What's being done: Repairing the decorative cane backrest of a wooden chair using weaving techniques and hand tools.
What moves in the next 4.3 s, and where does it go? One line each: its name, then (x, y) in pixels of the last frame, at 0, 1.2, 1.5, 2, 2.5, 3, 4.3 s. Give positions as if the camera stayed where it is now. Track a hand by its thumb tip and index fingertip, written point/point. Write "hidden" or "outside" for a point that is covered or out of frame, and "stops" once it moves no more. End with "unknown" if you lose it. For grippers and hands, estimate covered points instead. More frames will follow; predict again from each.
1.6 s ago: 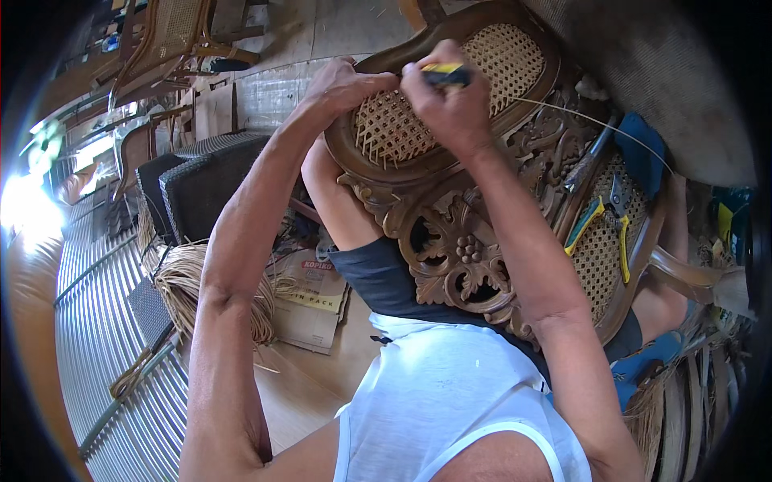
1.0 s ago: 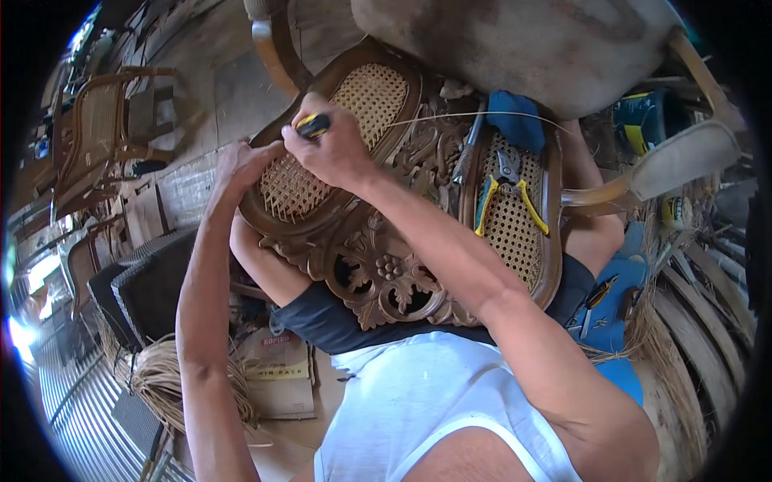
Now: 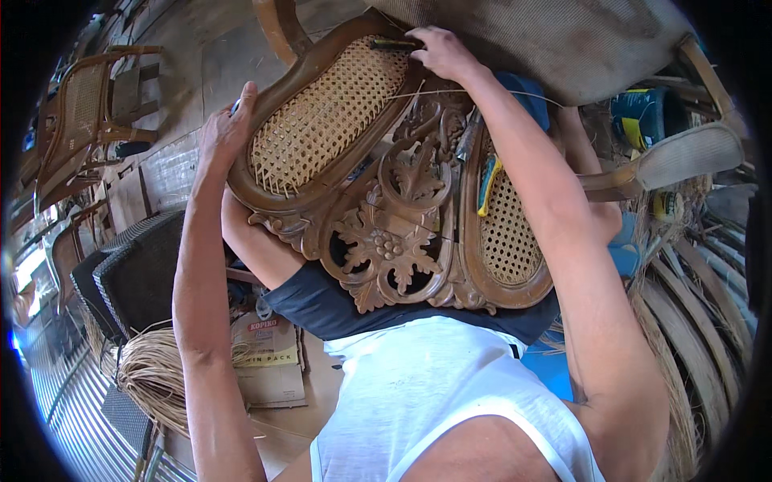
yellow and green handled pruning shears: (491, 178) (462, 186) (423, 143) (409, 135) (406, 134) (407, 134) (510, 131)
black and yellow handled awl: (393, 45) hidden hidden hidden hidden hidden (405, 27)
long thin cane strand: (489, 92) (483, 88) (482, 80) (480, 81) (476, 77) (480, 79) (431, 75)
small metal tweezers: (235, 107) (429, 76) (426, 74) (429, 74) (429, 73) (434, 73) hidden
left hand: (253, 86)/(240, 111) (411, 103)/(416, 96) (416, 100)/(417, 91) (419, 101)/(419, 89) (421, 100)/(419, 89) (423, 99)/(421, 89) (379, 91)/(377, 85)
right hand: (415, 52)/(409, 36) (480, 204)/(458, 182) (424, 150)/(414, 148) (403, 134)/(399, 139) (399, 129)/(401, 131) (398, 126)/(403, 127) (404, 113)/(401, 96)

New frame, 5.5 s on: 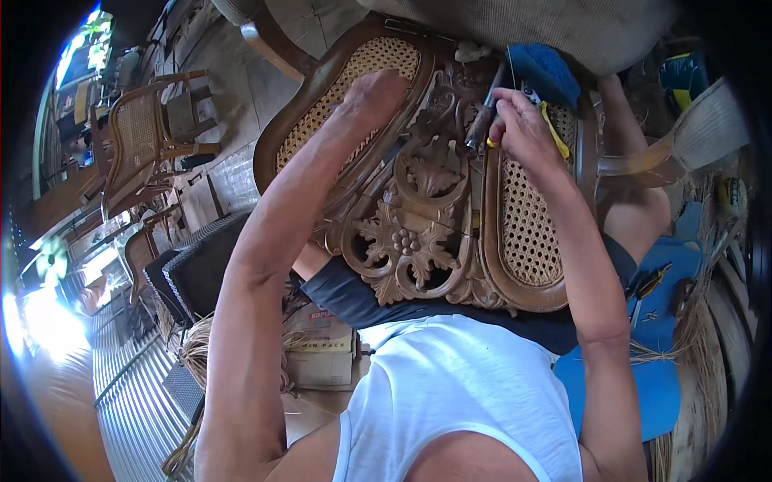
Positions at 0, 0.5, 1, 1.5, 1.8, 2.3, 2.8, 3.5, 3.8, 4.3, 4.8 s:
long thin cane strand: (511, 70) (516, 71) (535, 68) (527, 58) (505, 79) (379, 167) (319, 210) (358, 165) (381, 135) (506, 67) (498, 53)
small metal tweezers: hidden hidden hidden hidden hidden (363, 231) (360, 231) (358, 231) (356, 231) (361, 168) (366, 114)
left hand: (396, 98)/(396, 95) (392, 93)/(392, 93) (397, 97)/(385, 96) (399, 97)/(390, 97) (448, 112)/(435, 112) (324, 166)/(334, 160) (268, 220)/(270, 216) (316, 170)/(326, 167) (351, 159)/(373, 163) (362, 131)/(362, 135) (365, 122)/(364, 136)
right hand: (498, 101)/(490, 92) (509, 99)/(495, 102) (521, 90)/(511, 93) (528, 82)/(520, 88) (524, 94)/(520, 96) (411, 164)/(412, 166) (429, 64)/(436, 58) (375, 144)/(385, 114) (402, 128)/(401, 126) (411, 98)/(410, 91) (409, 88)/(404, 84)

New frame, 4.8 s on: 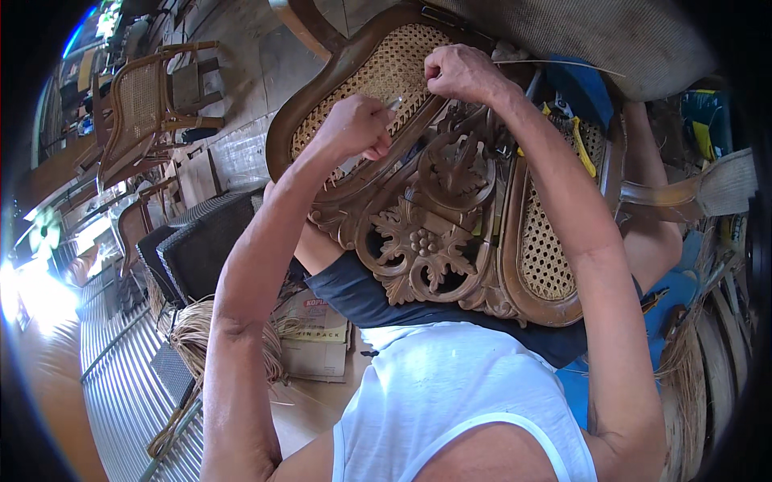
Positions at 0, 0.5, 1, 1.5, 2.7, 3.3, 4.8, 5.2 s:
long thin cane strand: (537, 61) (544, 63) (542, 63) (540, 63) (539, 64) (533, 62) (415, 93) (422, 92)
small metal tweezers: (393, 105) (391, 134) (381, 124) (384, 129) (396, 132) (366, 117) (372, 119) (383, 127)
left hand: (392, 113)/(388, 127) (407, 116)/(401, 127) (410, 106)/(399, 119) (406, 110)/(397, 118) (413, 111)/(401, 119) (406, 103)/(397, 117) (397, 108)/(387, 120) (399, 109)/(389, 120)
right hand: (440, 83)/(435, 77) (435, 84)/(434, 79) (435, 84)/(433, 79) (431, 89)/(430, 84) (432, 86)/(435, 81) (424, 91)/(425, 85) (426, 80)/(431, 76) (429, 75)/(437, 73)

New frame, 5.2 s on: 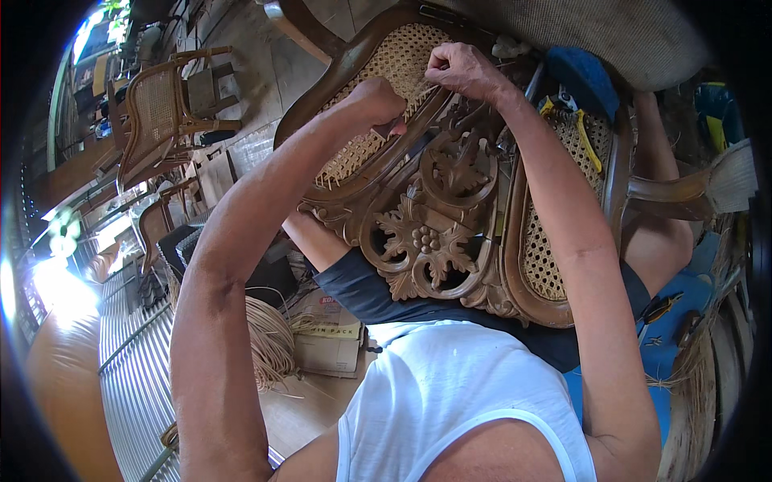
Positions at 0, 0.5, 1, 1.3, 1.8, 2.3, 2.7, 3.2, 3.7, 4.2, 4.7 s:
long thin cane strand: (422, 92) (417, 90) (417, 94) (407, 96) (333, 101) (396, 91) (413, 92) (396, 98) (310, 87) (395, 86) (394, 90)
small metal tweezers: (386, 128) (382, 125) (383, 125) (364, 121) (372, 111) (381, 100) hidden hidden hidden (376, 102) (366, 97)
left hand: (401, 109)/(392, 121) (401, 106)/(395, 118) (404, 106)/(397, 118) (403, 104)/(391, 118) (285, 107)/(272, 116) (380, 98)/(369, 110) (386, 106)/(375, 117) (388, 97)/(380, 115) (284, 94)/(273, 113) (370, 104)/(361, 116) (375, 108)/(366, 109)
right hand: (428, 74)/(436, 71) (426, 78)/(434, 75) (421, 83)/(427, 77) (414, 95)/(414, 86) (396, 72)/(401, 71) (413, 87)/(415, 81) (418, 82)/(422, 78) (405, 97)/(407, 89) (353, 86)/(353, 86) (406, 84)/(412, 80) (399, 87)/(405, 82)

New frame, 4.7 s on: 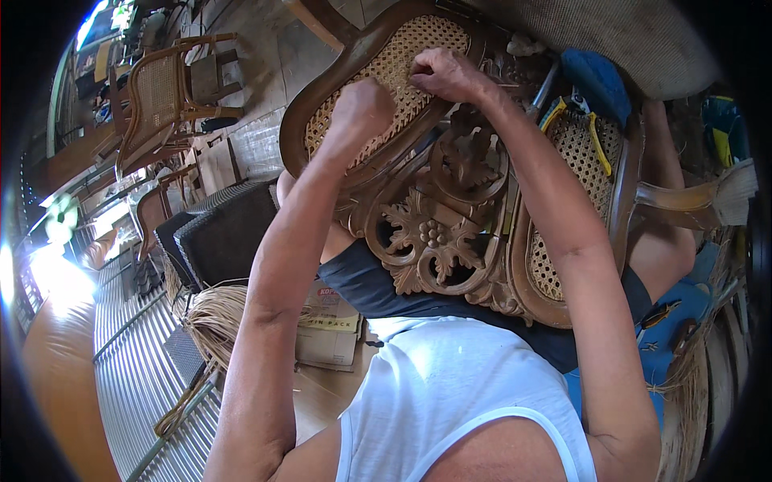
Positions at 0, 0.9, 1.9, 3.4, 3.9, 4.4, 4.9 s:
long thin cane strand: (405, 82) (391, 77) (383, 90) (376, 86) (313, 80) (367, 86) (362, 90)
small metal tweezers: (377, 88) (357, 79) hidden hidden hidden hidden hidden
left hand: (385, 99)/(376, 100) (352, 80)/(337, 90) (363, 89)/(342, 103) (364, 91)/(352, 104) (292, 77)/(275, 98) (341, 100)/(332, 108) (352, 93)/(339, 105)
right hand: (412, 79)/(417, 75) (395, 71)/(400, 70) (396, 91)/(395, 83) (384, 88)/(388, 78) (345, 63)/(339, 67) (374, 77)/(383, 72) (371, 88)/(377, 80)

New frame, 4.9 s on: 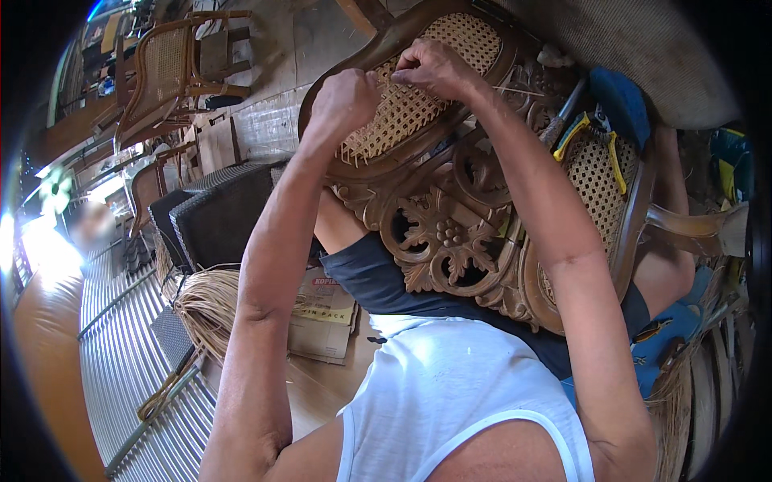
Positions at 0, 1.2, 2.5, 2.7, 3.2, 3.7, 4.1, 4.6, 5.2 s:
long thin cane strand: (388, 80) (390, 74) (323, 82) (358, 53) (368, 73) (368, 79) stops
small metal tweezers: hidden hidden hidden (342, 90) hidden hidden hidden hidden (319, 106)
left hand: (378, 82)/(362, 92) (360, 82)/(346, 85) (288, 88)/(286, 99) (327, 88)/(319, 90) (344, 81)/(338, 78) (348, 85)/(340, 79) (348, 86)/(340, 81) (343, 80)/(336, 77) (347, 95)/(334, 110)
right hand: (398, 79)/(404, 72) (398, 69)/(407, 64) (352, 79)/(359, 74) (361, 55)/(366, 58) (375, 67)/(381, 70) (377, 74)/(382, 73) stops

